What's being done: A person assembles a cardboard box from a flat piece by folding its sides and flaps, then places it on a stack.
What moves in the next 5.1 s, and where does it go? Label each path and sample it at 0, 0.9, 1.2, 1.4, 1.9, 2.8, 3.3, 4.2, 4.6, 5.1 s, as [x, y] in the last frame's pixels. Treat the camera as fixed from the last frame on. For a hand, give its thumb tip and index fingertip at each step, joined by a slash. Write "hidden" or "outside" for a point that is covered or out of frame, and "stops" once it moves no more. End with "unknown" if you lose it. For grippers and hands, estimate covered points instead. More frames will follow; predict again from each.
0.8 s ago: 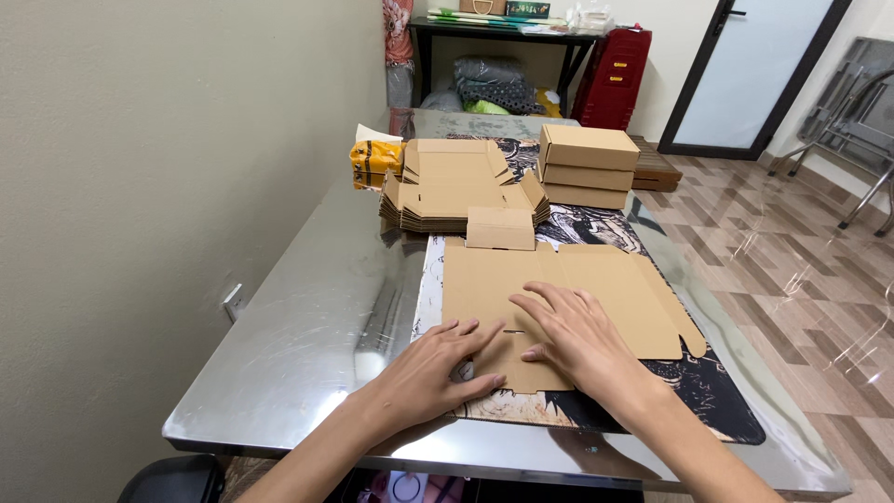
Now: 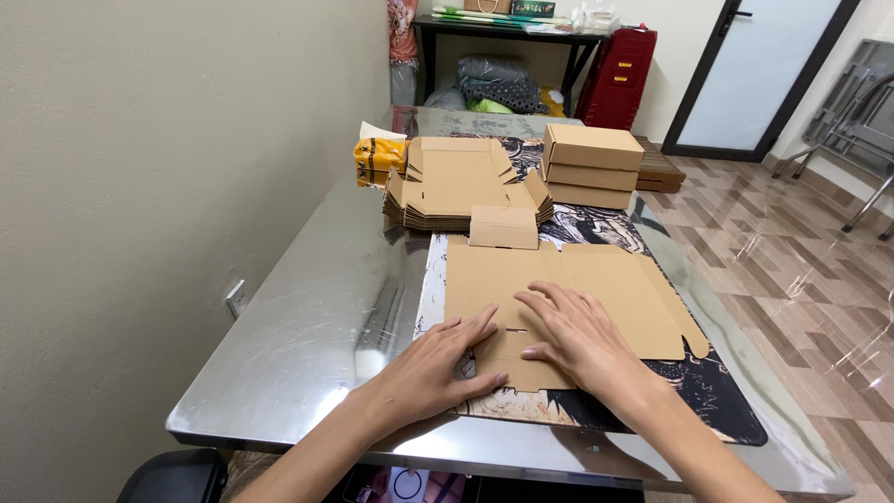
flat cardboard box blank: [556, 291] [558, 294] [558, 294] [559, 294] [559, 299] [561, 294] [556, 287] [553, 292] [550, 261] [531, 212]
left hand: [504, 382]/[498, 307] [503, 379]/[498, 338] [502, 380]/[491, 310] [508, 379]/[494, 357] [513, 392]/[499, 339] [508, 374]/[506, 352] [502, 376]/[507, 327] [495, 366]/[528, 352] [478, 305]/[503, 289] [298, 185]/[257, 160]
right hand: [522, 352]/[518, 299] [488, 348]/[476, 297] [479, 349]/[476, 300] [486, 343]/[478, 288] [581, 295]/[592, 270] [648, 359]/[663, 294] [625, 354]/[635, 296] [601, 339]/[587, 311] [597, 456]/[560, 448] [629, 293]/[622, 263]

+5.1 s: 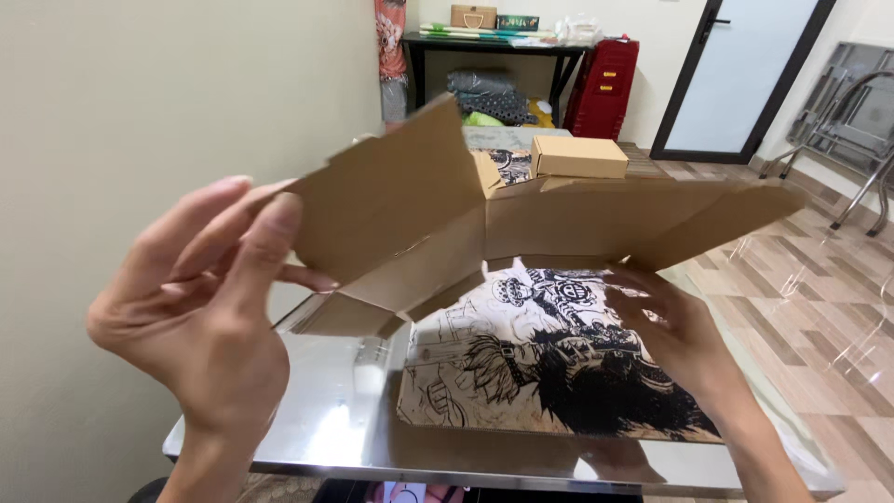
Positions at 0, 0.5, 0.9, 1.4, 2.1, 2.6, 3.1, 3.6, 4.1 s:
flat cardboard box blank: [510, 224] [542, 259] [645, 233] [531, 228] [477, 244] [508, 218] [510, 235] [506, 216] [508, 216]
left hand: [281, 207]/[241, 186] [353, 237]/[339, 220] [483, 316]/[474, 317] [438, 281]/[427, 295] [429, 294]/[400, 316] [437, 293]/[415, 323] [448, 308]/[427, 300] [470, 328]/[462, 301] [459, 320]/[432, 307]
right hand: [612, 299]/[605, 270] [654, 276]/[648, 265] [776, 241]/[768, 268] [685, 283]/[691, 255] [609, 300]/[615, 308] [596, 301]/[590, 311] [595, 306]/[590, 308] [597, 303]/[597, 305] [599, 302]/[601, 329]

